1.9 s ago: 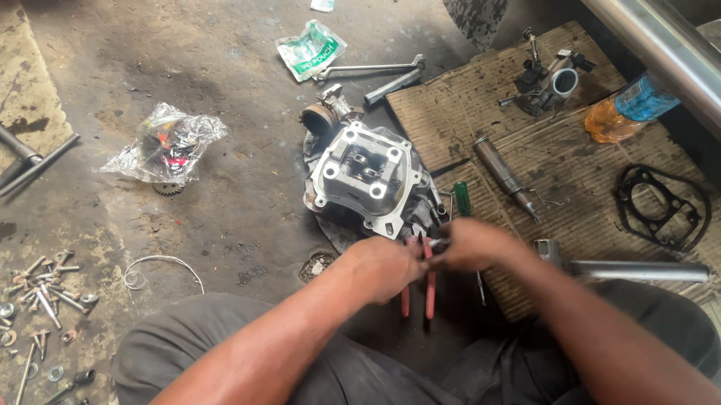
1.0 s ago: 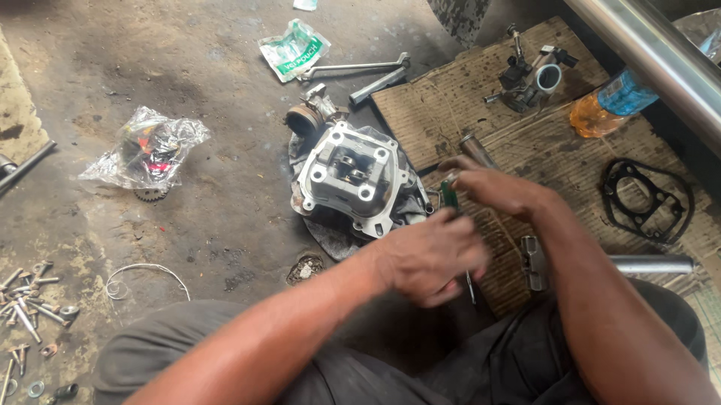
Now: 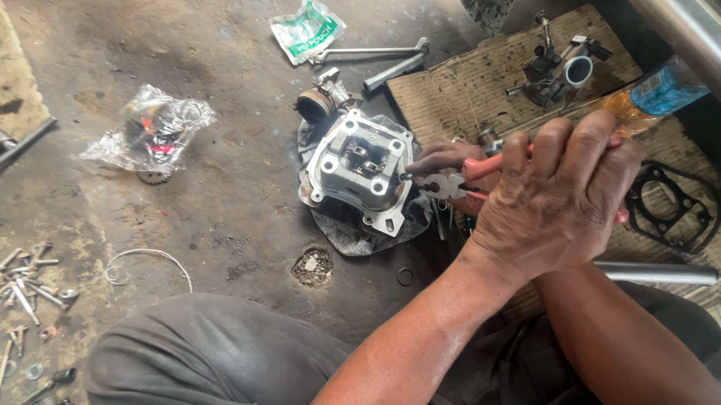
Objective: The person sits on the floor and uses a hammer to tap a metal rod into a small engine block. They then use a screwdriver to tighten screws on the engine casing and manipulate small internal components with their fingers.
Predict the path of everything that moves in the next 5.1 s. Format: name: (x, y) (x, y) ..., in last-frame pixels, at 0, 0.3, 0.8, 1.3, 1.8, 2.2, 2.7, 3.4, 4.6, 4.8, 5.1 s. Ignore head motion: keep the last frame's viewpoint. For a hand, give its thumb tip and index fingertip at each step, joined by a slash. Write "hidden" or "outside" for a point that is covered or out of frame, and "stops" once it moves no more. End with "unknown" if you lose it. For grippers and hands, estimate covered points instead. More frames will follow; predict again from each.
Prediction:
red-handled pliers: (496, 180) (490, 171) (470, 163) (460, 160) (459, 162) (455, 160) (453, 158) (419, 308) (432, 311) stops
small steel ring spanner: (448, 161) (445, 158) hidden hidden hidden hidden hidden (438, 167) (434, 196) (454, 155) (410, 162)
left hand: (616, 174)/(617, 144) (607, 153)/(615, 115) (575, 135)/(588, 89) (556, 128)/(576, 86) (557, 122)/(578, 117) (559, 117)/(575, 111) (560, 118)/(569, 115) (500, 328)/(498, 298) (394, 189)/(391, 128) stops
right hand: (431, 208)/(412, 176) (429, 200)/(408, 170) (486, 146)/(452, 142) (479, 138)/(448, 141) (459, 150)/(436, 148) (442, 159)/(426, 154) (414, 188)/(409, 180) (416, 170)/(415, 161) (427, 197)/(440, 205) (438, 182)/(458, 189) (408, 181)/(412, 164)

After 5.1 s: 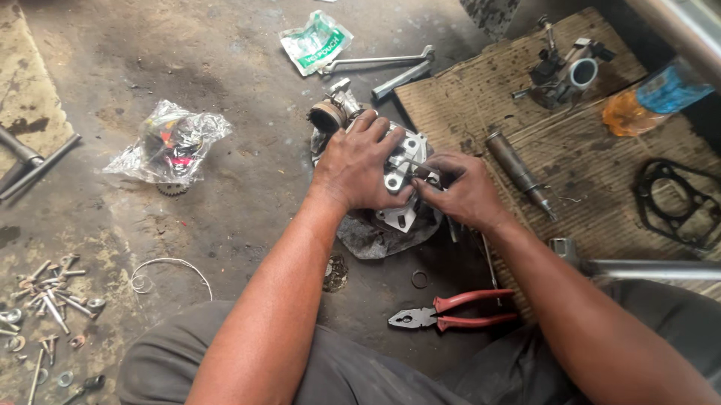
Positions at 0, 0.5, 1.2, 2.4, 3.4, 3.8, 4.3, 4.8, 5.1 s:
small steel ring spanner: (419, 166) (416, 168) (415, 169) (435, 146) (442, 112) (441, 122) (454, 154) (432, 165) (437, 168)
left hand: (407, 190)/(399, 130) (402, 195)/(397, 129) (403, 194)/(397, 129) (409, 194)/(394, 129) (410, 187)/(399, 126) (404, 184)/(395, 125) (402, 186)/(395, 129) (395, 194)/(386, 140) (391, 196)/(387, 138)
right hand: (418, 186)/(421, 169) (414, 185)/(418, 169) (413, 185)/(417, 167) (432, 166)/(434, 158) (432, 142)/(434, 128) (425, 152)/(444, 116) (432, 164)/(456, 151) (424, 172)/(436, 157) (421, 180)/(434, 163)

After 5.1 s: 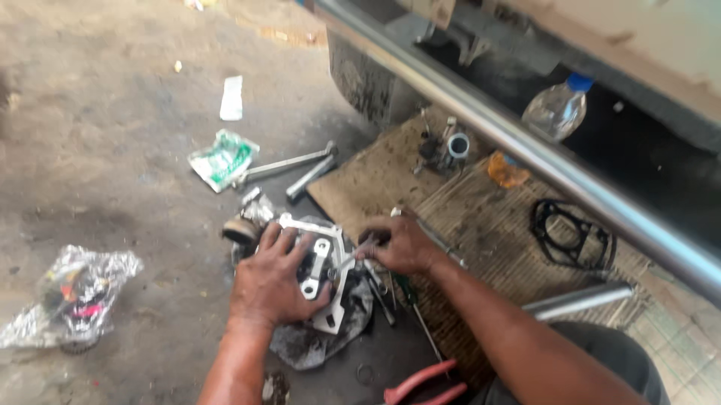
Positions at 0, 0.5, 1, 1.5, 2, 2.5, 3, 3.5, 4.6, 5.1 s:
aluminium engine cylinder head: (302, 271) (302, 268) (302, 263) (304, 267) (290, 263) (309, 262) (311, 258) (311, 269) stops
small steel ring spanner: (366, 245) (374, 246) (377, 244) (370, 234) (372, 225) (358, 206) (362, 219) (398, 205) (358, 243) (358, 246)
left hand: (326, 285)/(311, 230) (331, 283)/(316, 233) (333, 277)/(316, 224) (303, 309)/(315, 237) (309, 250)/(226, 250) (307, 274)/(254, 255) (337, 283)/(309, 207) (345, 294)/(309, 206) (339, 290)/(321, 214) (338, 290)/(321, 212)
right hand: (353, 262)/(363, 241) (360, 259)/(379, 229) (358, 258)/(379, 226) (367, 256)/(373, 265) (353, 270)/(346, 238) (334, 204)/(342, 204) (352, 249)/(351, 226) (369, 241)/(372, 236) (350, 263)/(351, 245) (350, 264)/(350, 245)

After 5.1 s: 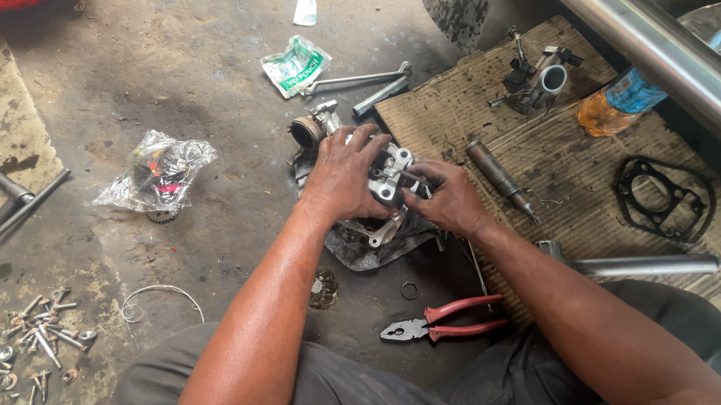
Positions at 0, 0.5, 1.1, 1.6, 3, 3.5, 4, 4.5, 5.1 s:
red-handled pliers: (438, 323) (438, 323) (438, 323) (438, 323) (438, 323) (438, 323) (438, 323) (438, 323) (489, 294)
small steel ring spanner: (415, 177) (418, 168) (421, 168) (408, 164) (416, 172) (429, 162) (431, 163) (454, 147) (461, 159)
left hand: (388, 215)/(384, 135) (390, 216)/(386, 136) (394, 207)/(389, 148) (394, 205)/(386, 141) (394, 205)/(385, 138) (393, 216)/(408, 175) (390, 214)/(411, 176) (391, 218)/(418, 175) (478, 310)/(492, 268)
right hand: (403, 193)/(406, 175) (405, 191)/(407, 175) (413, 184)/(414, 173) (407, 182)/(415, 175) (403, 190)/(410, 177) (406, 192)/(408, 174) (409, 196)/(417, 184) (442, 180)/(454, 180) (454, 160)/(467, 169)

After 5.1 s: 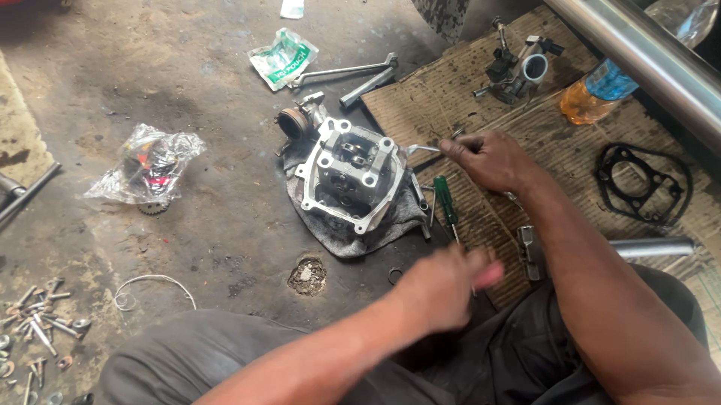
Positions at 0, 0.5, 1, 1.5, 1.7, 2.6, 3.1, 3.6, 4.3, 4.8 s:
red-handled pliers: (473, 279) (351, 65) (390, 85) (463, 151) (481, 164) (453, 140) (450, 136) (448, 136) (495, 202) (418, 321)
small steel ring spanner: (448, 150) (441, 147) (438, 152) (432, 151) (428, 151) hidden hidden hidden (415, 183) (427, 137)
left hand: (465, 296)/(479, 255) (358, 6)/(356, 44) (419, 58)/(433, 37) (527, 136)/(531, 92) (541, 145)/(547, 102) (491, 121)/(504, 74) (481, 117)/(499, 69) (503, 113)/(498, 88) (528, 215)/(525, 203) (409, 226)/(407, 176)
right hand: (441, 150)/(454, 159) (432, 152)/(450, 157) (430, 152)/(444, 152) (455, 174)/(427, 146) (444, 163)/(422, 139) (454, 142)/(438, 134) (449, 138)/(435, 137) (426, 169)/(422, 173) (422, 184)/(427, 197) (403, 161)/(409, 157)

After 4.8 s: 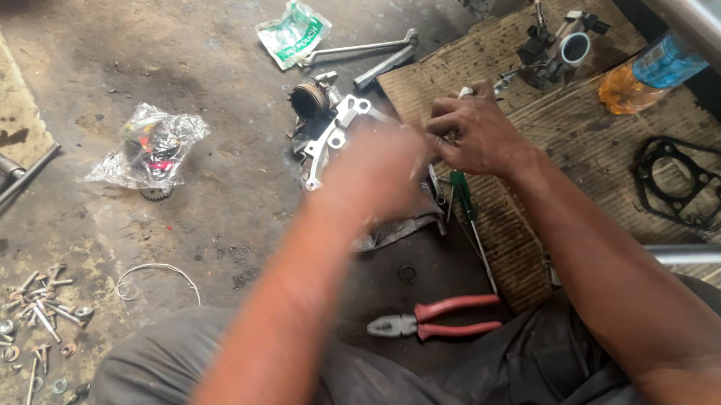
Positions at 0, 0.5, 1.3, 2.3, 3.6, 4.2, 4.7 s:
small steel ring spanner: (446, 124) (452, 143) (459, 155) (404, 169) (420, 164) (440, 143) (447, 114)
left hand: (424, 222)/(424, 167) (395, 191)/(393, 115) (398, 196)/(401, 108) (327, 146)/(333, 131) (327, 143)/(336, 132) (340, 186)/(327, 185) (364, 184)/(344, 197)
right hand: (419, 149)/(426, 145) (445, 153)/(448, 142) (455, 170)/(478, 154) (409, 174)/(411, 158) (391, 195)/(422, 115) (406, 158)/(421, 111) (462, 112)/(439, 124)

